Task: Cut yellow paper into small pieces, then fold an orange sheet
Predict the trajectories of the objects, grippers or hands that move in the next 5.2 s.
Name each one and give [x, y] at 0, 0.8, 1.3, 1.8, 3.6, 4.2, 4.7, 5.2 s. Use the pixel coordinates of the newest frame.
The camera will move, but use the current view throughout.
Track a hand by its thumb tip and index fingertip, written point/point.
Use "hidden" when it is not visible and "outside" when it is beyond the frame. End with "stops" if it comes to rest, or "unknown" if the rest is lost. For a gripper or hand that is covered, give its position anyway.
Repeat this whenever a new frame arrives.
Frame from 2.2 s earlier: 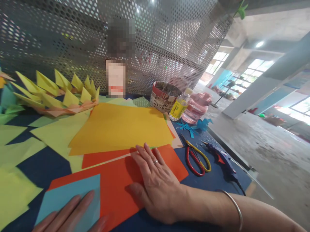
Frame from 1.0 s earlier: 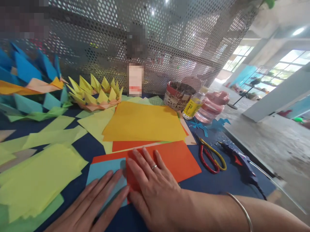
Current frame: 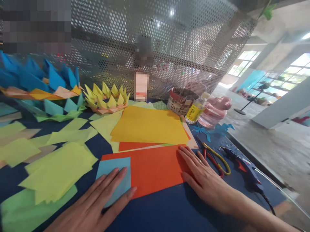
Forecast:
orange paper sheet: [148, 169] [155, 167] [154, 169] [152, 169] [144, 169] stops
light blue paper square: hidden [116, 178] [115, 180] [31, 176] [23, 191] stops
right hand: [185, 172]/[178, 151] [163, 165]/[162, 149] [167, 158]/[165, 149] [170, 159]/[169, 151] [169, 173]/[179, 177] [163, 179]/[166, 177] [149, 182]/[154, 185] [150, 180]/[156, 181]

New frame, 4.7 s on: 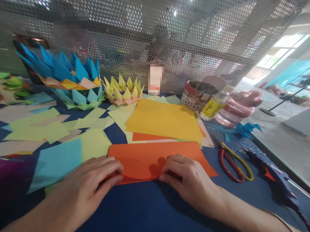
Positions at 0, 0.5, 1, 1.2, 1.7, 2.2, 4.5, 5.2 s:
right hand: [161, 175]/[165, 178] [161, 173]/[168, 174] [162, 172]/[169, 172] stops

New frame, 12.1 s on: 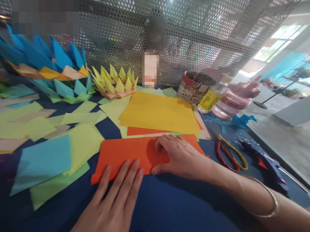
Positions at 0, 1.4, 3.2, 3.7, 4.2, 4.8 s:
orange paper sheet: [148, 157] [149, 155] [160, 157] [151, 156] [163, 114] [141, 164]
left hand: [143, 225]/[144, 174] [106, 215]/[102, 181] [117, 165]/[117, 162] [113, 149]/[113, 123] [98, 122]/[123, 121] [123, 153]/[135, 138]
right hand: [152, 173]/[160, 154] [170, 166]/[169, 150] [180, 166]/[171, 133] [188, 155]/[179, 146] [185, 133]/[180, 127] [149, 166]/[141, 154]

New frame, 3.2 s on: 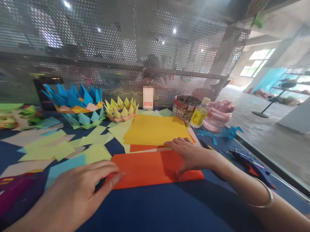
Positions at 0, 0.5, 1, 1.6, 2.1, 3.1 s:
orange paper sheet: [156, 168] [148, 166] [154, 131] [140, 170] [140, 164] [128, 172]
left hand: [122, 172]/[121, 173] [119, 161]/[119, 141] [110, 141]/[126, 139] [126, 162]/[135, 151] [133, 169]/[140, 153] [138, 181]/[146, 167]
right hand: [174, 176]/[166, 147] [179, 164]/[172, 157] [170, 143]/[168, 140] [144, 168]/[139, 164] [147, 170]/[152, 144] [128, 222]/[143, 191]

